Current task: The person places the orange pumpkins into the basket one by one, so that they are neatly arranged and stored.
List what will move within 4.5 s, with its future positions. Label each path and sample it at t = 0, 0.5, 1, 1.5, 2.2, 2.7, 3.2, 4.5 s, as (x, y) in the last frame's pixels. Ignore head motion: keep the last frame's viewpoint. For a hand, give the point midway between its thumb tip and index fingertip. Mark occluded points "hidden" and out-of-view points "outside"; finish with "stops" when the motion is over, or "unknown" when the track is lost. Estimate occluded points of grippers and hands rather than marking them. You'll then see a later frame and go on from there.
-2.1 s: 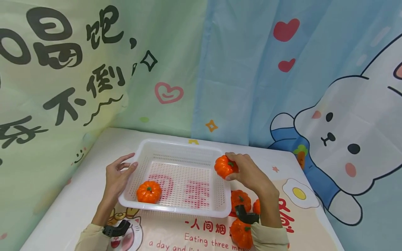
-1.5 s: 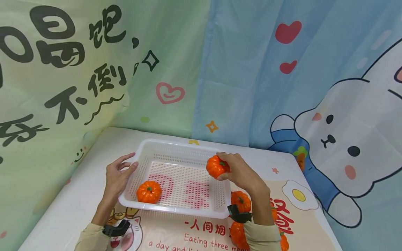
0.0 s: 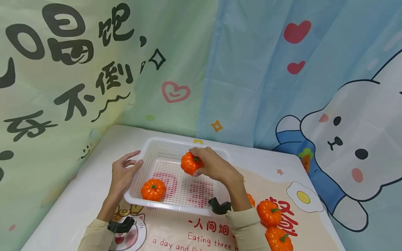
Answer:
orange pumpkin: (192, 163) (184, 163) (176, 162) (171, 164) (167, 167) (166, 167) (163, 170) (160, 169)
right hand: (196, 164) (188, 164) (181, 164) (176, 165) (171, 167) (171, 166) (170, 168) (167, 167)

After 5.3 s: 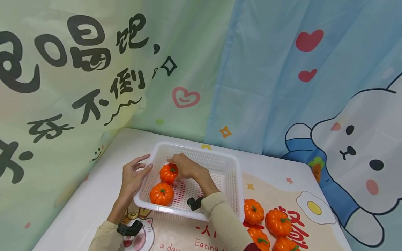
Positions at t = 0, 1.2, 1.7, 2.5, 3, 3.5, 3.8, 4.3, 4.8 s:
right hand: (177, 170) (202, 170) (217, 174) (243, 180) (249, 185) (253, 191) (253, 196) (253, 203) (252, 207)

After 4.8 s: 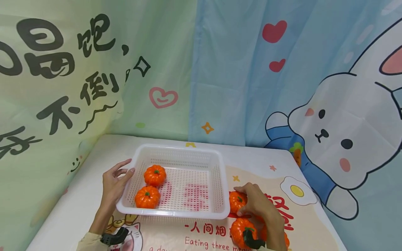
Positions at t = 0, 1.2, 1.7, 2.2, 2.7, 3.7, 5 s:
orange pumpkin: (238, 202) (239, 199) (241, 195) (243, 192) (242, 190) (234, 187) (189, 190)
right hand: (238, 197) (240, 194) (243, 192) (244, 189) (244, 187) (234, 185) (192, 188)

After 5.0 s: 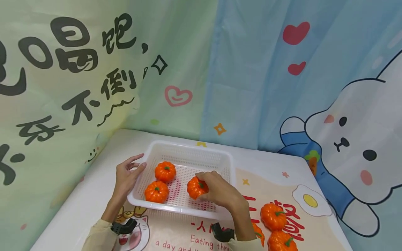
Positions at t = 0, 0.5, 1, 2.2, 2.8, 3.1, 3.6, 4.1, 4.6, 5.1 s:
orange pumpkin: (198, 188) (188, 192) (183, 194) (179, 195) stops
right hand: (201, 187) (191, 190) (186, 193) (183, 197) (182, 194) (183, 193) (188, 190) (198, 185) (213, 183) (229, 183)

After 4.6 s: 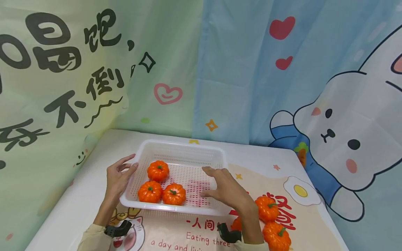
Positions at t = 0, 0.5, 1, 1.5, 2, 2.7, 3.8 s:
right hand: (206, 179) (222, 179) (238, 181) (255, 188) (264, 197) (265, 202) (265, 202)

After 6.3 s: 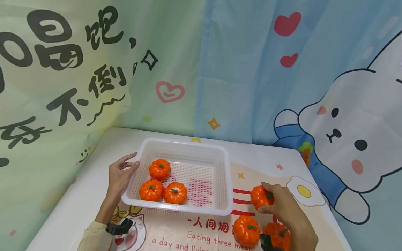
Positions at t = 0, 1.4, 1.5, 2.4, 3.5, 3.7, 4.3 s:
orange pumpkin: (262, 197) (254, 190) (254, 190) (242, 184) (213, 175) (209, 174) (197, 173)
right hand: (262, 194) (255, 188) (254, 187) (243, 181) (215, 173) (211, 172) (200, 171)

